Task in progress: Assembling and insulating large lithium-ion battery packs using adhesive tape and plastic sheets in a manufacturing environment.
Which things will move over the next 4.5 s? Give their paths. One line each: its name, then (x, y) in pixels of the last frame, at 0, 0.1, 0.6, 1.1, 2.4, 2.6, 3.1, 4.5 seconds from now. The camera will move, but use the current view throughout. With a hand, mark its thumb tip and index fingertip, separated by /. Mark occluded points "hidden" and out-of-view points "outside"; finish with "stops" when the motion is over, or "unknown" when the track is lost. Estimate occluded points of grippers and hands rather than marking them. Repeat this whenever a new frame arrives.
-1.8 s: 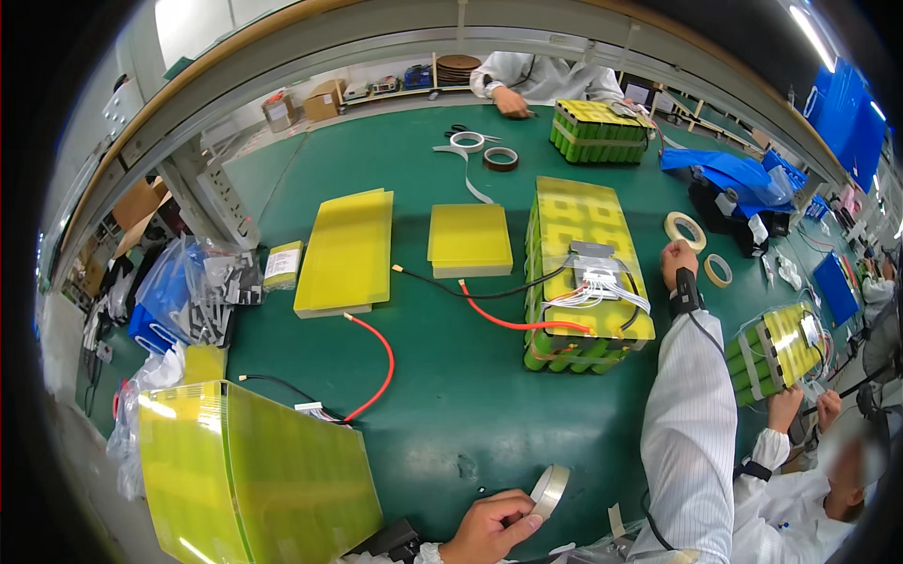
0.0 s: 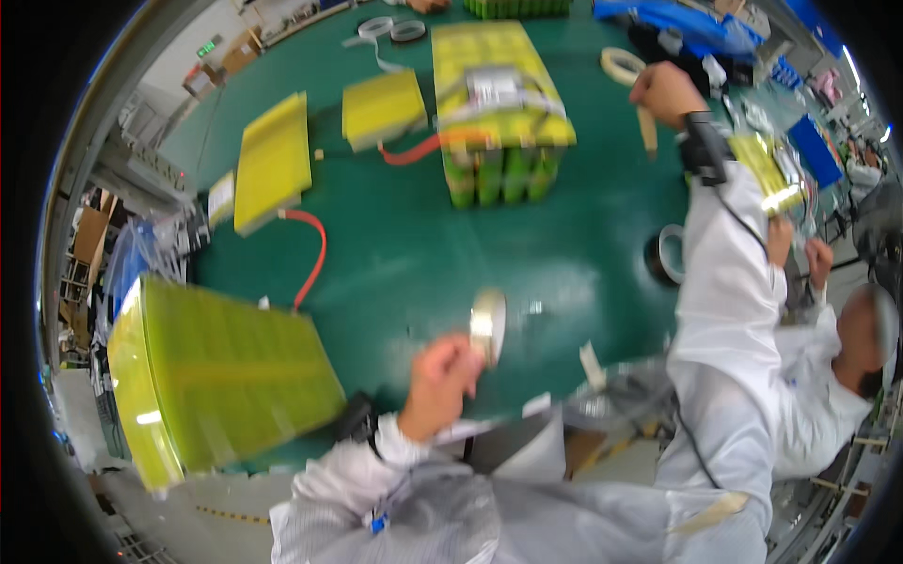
clear filament tape roll: (488, 327) (471, 329) (439, 432) (435, 473) (522, 471) (514, 462) (498, 459) (502, 448)
cream-handled utility knife: (648, 130) (647, 197) (484, 349) stops
left hand: (475, 353)/(485, 360) (471, 362)/(483, 356) (455, 474)/(452, 462) (447, 482)/(450, 482) (523, 480)/(516, 481) (510, 475)/(504, 477) (496, 469)/(495, 467) (506, 472)/(505, 471)
right hand: (632, 95)/(637, 96) (659, 159)/(660, 158) (507, 460)/(505, 431) (467, 511)/(465, 496) (537, 458)/(545, 454) (521, 445)/(530, 439) (499, 400)/(509, 393) (504, 393)/(512, 385)

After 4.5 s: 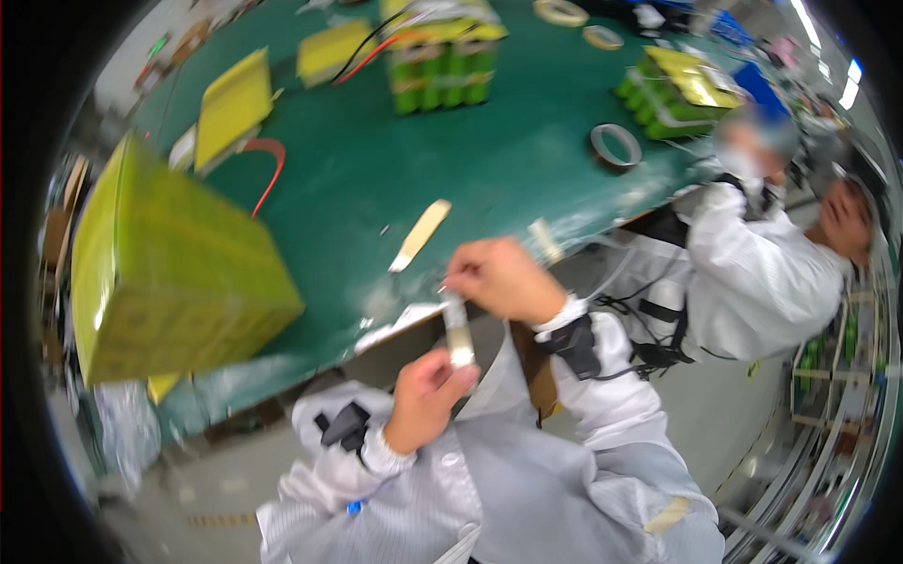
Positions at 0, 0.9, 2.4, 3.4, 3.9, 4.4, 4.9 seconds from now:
clear filament tape roll: (460, 345) (426, 384) (268, 440) (283, 433) (301, 438) (312, 429) (306, 429)
cream-handled utility knife: (420, 234) (420, 234) (420, 234) (425, 215) (326, 377) (284, 399) (289, 411)
left hand: (470, 373)/(468, 374) (439, 420)/(431, 417) (269, 441)/(282, 451) (258, 416)/(272, 425) (283, 415)/(296, 420) (289, 415)/(306, 420) (288, 420)/(305, 435)
right hand: (450, 283)/(457, 276) (397, 319)/(405, 311) (256, 387)/(258, 378) (437, 230)/(441, 215) (333, 381)/(326, 364) (289, 408)/(281, 394) (302, 414)/(271, 411)

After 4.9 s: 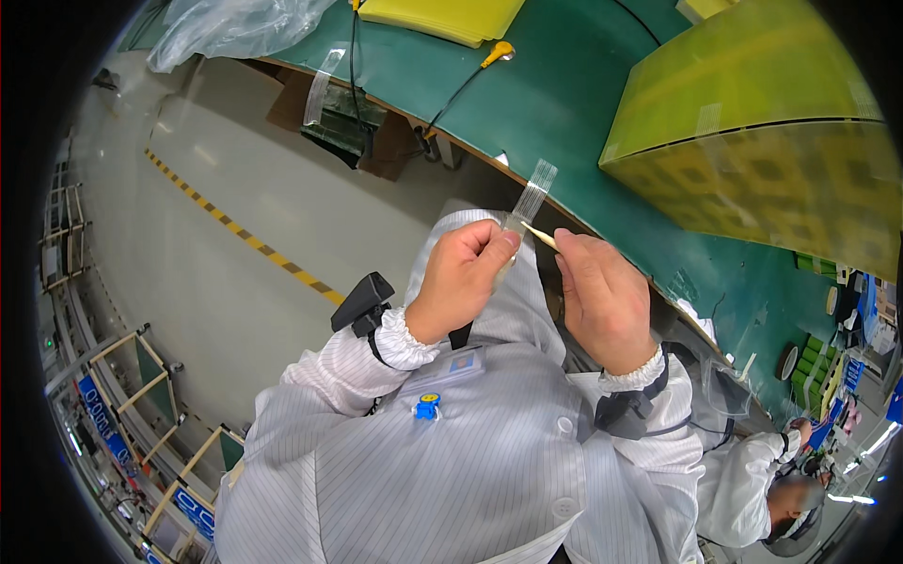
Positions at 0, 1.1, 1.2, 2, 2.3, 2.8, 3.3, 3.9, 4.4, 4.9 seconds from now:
clear filament tape roll: (505, 257) (500, 257) (497, 256) (626, 320) (723, 298) (754, 291) stops
cream-handled utility knife: (547, 240) hidden hidden (762, 296) (776, 307) stops
strip of clear tape: (533, 193) (542, 189) (542, 189) (542, 189) (542, 189) (542, 189) (542, 189) (533, 191) (544, 191) (567, 214)
left hand: (513, 234)/(504, 264) (494, 234)/(505, 250) (491, 232)/(506, 244) (597, 311)/(572, 307) (705, 315)/(706, 298) (508, 222)/(519, 206) (470, 175)/(487, 151) (489, 183)/(513, 170) (491, 194)/(513, 179) (483, 191)/(507, 174)
right hand: (570, 266)/(564, 231) (536, 278)/(534, 243) (527, 275)/(526, 246) (751, 313)/(764, 304) (692, 340)/(712, 322) (698, 294)/(719, 281) (575, 242)/(583, 218) (532, 224)/(513, 232) (554, 216)/(544, 227) (560, 281)/(552, 290)

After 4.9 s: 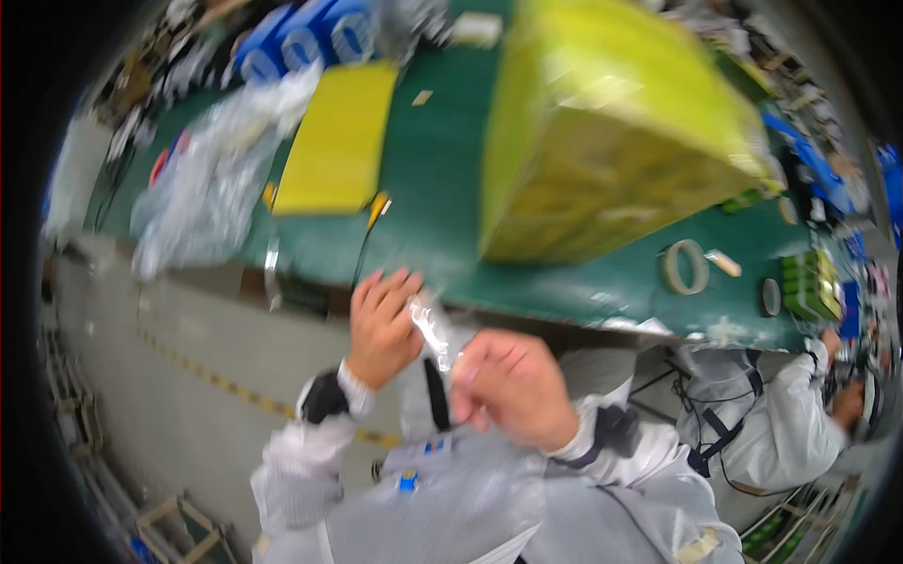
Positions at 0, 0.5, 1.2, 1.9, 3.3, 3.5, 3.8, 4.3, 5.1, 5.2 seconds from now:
strip of clear tape: (435, 331) (695, 326) (615, 309) (649, 254) (703, 305) (696, 297) (673, 298) (667, 299) (680, 285) (680, 285)
left hand: (414, 319)/(423, 300) (422, 294)/(440, 259) (554, 311)/(551, 288) (540, 286)/(581, 258) (583, 292)/(578, 292) (583, 320)/(581, 320) (553, 315)/(554, 325) (533, 314)/(541, 324) (570, 306)/(560, 308) (570, 306)/(560, 307)
right hand: (460, 371)/(461, 379) (684, 357)/(685, 347) (627, 314)/(634, 303) (659, 274)/(664, 266) (693, 332)/(696, 323) (687, 330)/(691, 319) (669, 330)/(674, 315) (663, 329)/(668, 316) (668, 316)/(679, 300) (668, 315)/(680, 299)

